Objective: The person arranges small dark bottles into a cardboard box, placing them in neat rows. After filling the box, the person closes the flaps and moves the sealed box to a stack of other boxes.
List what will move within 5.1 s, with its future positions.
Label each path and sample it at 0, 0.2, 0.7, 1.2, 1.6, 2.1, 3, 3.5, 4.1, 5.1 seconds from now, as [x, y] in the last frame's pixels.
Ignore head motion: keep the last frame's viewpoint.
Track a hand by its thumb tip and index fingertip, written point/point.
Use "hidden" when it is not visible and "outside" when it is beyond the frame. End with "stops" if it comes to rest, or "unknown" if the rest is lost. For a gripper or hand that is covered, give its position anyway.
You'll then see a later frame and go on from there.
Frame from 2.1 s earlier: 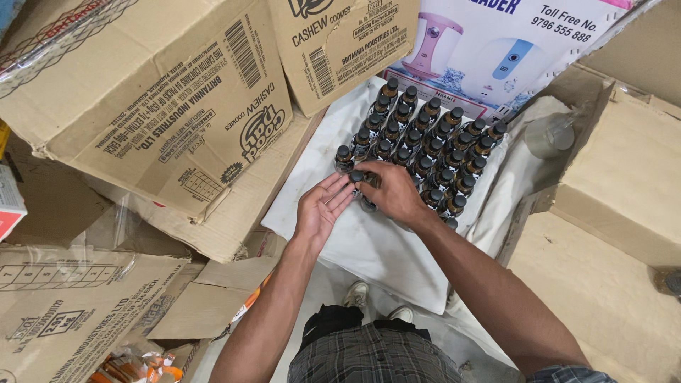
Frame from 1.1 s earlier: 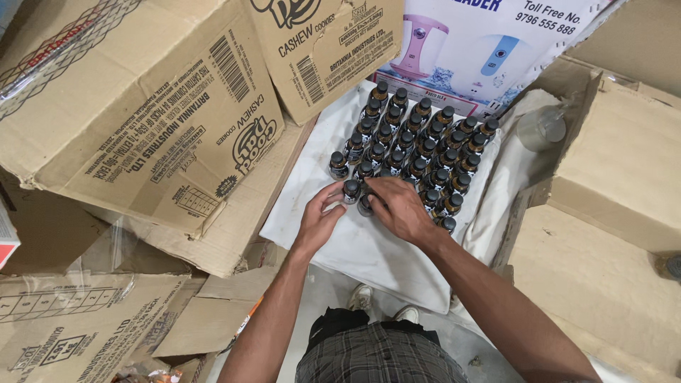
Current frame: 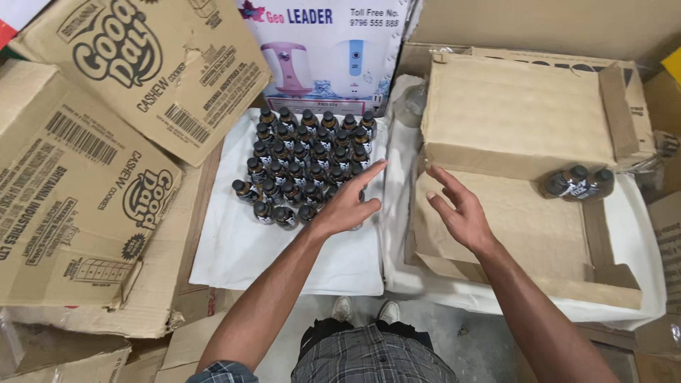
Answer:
small dark bottle with black cap: [562, 182] [562, 182] [562, 182] [546, 190] [555, 184] [531, 193] [424, 179] [334, 189] [239, 196] [248, 211]
left hand: [375, 205]/[386, 162] [420, 200]/[433, 161] [514, 205]/[531, 176] [569, 197]/[579, 167] [577, 193]/[573, 164] [549, 180]/[543, 163] [412, 186]/[416, 161] [292, 205]/[304, 183] [193, 220]/[207, 197] [221, 220]/[222, 207]
right hand: [429, 196]/[431, 167] [478, 199]/[484, 171] [578, 209]/[590, 185] [585, 184]/[603, 161] [577, 191]/[584, 164] [557, 191]/[561, 168] [442, 188]/[434, 166] [336, 200]/[325, 176] [232, 203]/[217, 188] [244, 216]/[233, 210]

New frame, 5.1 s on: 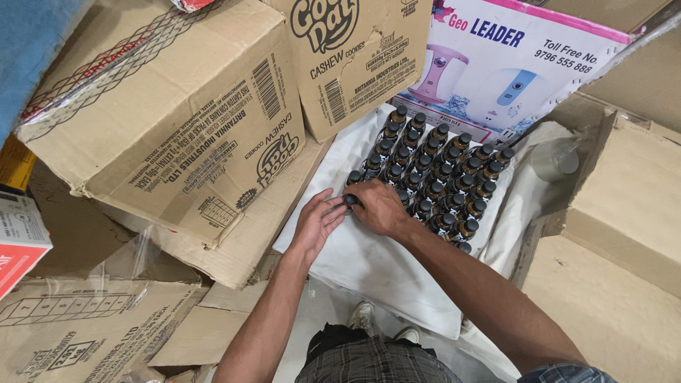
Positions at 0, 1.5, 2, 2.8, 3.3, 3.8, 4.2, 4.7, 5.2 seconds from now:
small dark bottle with black cap: outside outside outside outside outside outside outside [576, 252] [509, 268]
left hand: [332, 203]/[332, 189] [556, 247]/[579, 212] [656, 308]/[678, 279] outside outside outside [670, 275]/[663, 254] [539, 242]/[547, 231] [469, 264]/[478, 252]
right hand: [352, 206]/[343, 197] [639, 294]/[649, 264] outside outside outside outside outside [575, 263]/[590, 238] [506, 277]/[512, 252]

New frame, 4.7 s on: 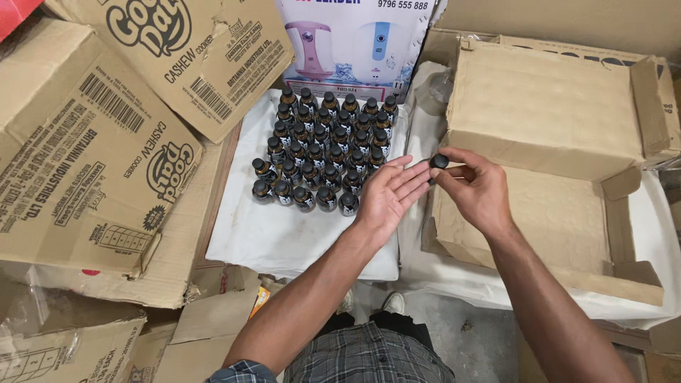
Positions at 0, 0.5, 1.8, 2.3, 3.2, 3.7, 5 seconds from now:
small dark bottle with black cap: [437, 166] [392, 199] [365, 222] stops
left hand: [402, 167]/[412, 156] [359, 208]/[368, 196] [347, 226]/[346, 206] [382, 197]/[389, 174] [461, 193]/[460, 155] [451, 180]/[462, 139] [507, 115]/[518, 92]
right hand: [436, 175]/[441, 150] [390, 208]/[389, 185] [372, 223]/[368, 205] [430, 199]/[429, 169] [534, 200]/[548, 173] [536, 193]/[560, 160] [671, 131]/outside

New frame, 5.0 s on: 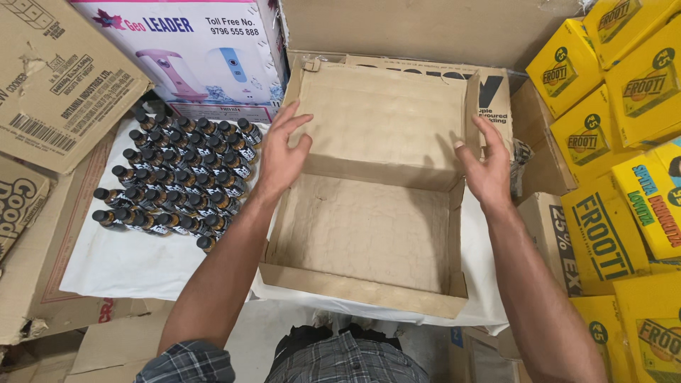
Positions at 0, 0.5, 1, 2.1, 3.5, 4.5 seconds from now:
Appy Fizz cardboard box: [372, 189] [374, 188] [376, 187] [372, 212] [345, 298] [369, 215]
left hand: [304, 138]/[313, 116] [303, 126]/[297, 99] [301, 117]/[297, 107] [283, 171]/[261, 139] [261, 247]/[188, 210] [257, 132]/[266, 110]
right hand: [457, 147]/[474, 116] [450, 146]/[467, 119] [463, 136]/[469, 129] [481, 195]/[494, 168] [479, 280]/[551, 269] [519, 147]/[514, 156]

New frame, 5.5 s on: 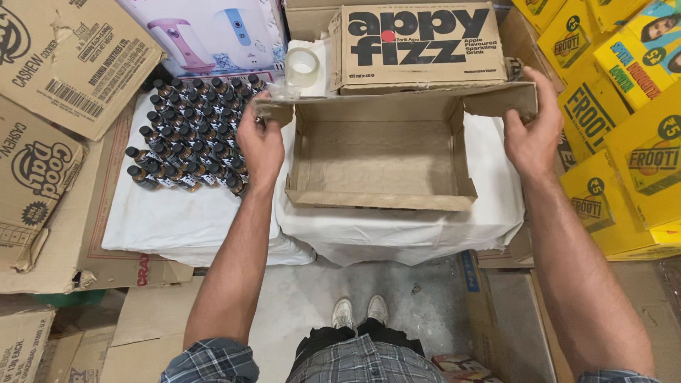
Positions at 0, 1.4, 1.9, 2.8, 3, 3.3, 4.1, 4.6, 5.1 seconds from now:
left hand: [271, 120]/[270, 91] [322, 193]/[305, 169] [316, 186]/[304, 160] [324, 196]/[315, 170] [345, 202]/[335, 165] [361, 204]/[352, 167] [355, 201]/[362, 166] stops
right hand: [518, 113]/[523, 70] [444, 196]/[453, 168] [449, 184]/[457, 152] [423, 205]/[420, 175] [415, 205]/[416, 171] [412, 204]/[417, 170] [395, 188]/[405, 170] [394, 190]/[391, 183] [411, 191]/[413, 189]

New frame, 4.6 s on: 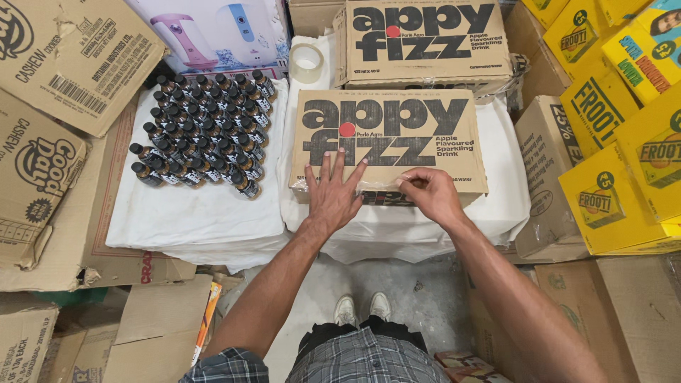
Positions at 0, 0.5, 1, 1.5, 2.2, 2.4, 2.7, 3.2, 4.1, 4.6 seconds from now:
Appy Fizz cardboard box: [387, 145] [388, 144] [386, 145] [385, 145] [384, 145] [384, 145] [385, 145] [385, 144] [383, 153] [401, 193]
left hand: [360, 198]/[366, 161] [360, 198]/[364, 161] [374, 193]/[363, 161] [370, 192]/[362, 161] [363, 193]/[351, 159] [356, 193]/[339, 156] [358, 196]/[342, 156] [353, 198]/[340, 153] [335, 200]/[336, 154] [334, 222]/[349, 176]
right hand: [399, 187]/[396, 180] [417, 188]/[419, 186] [427, 193]/[434, 189] [377, 196]/[370, 184] [405, 194]/[404, 171] [420, 194]/[427, 165] [426, 202]/[429, 158] [430, 203]/[427, 158] [427, 214]/[425, 174] [420, 279]/[439, 240]

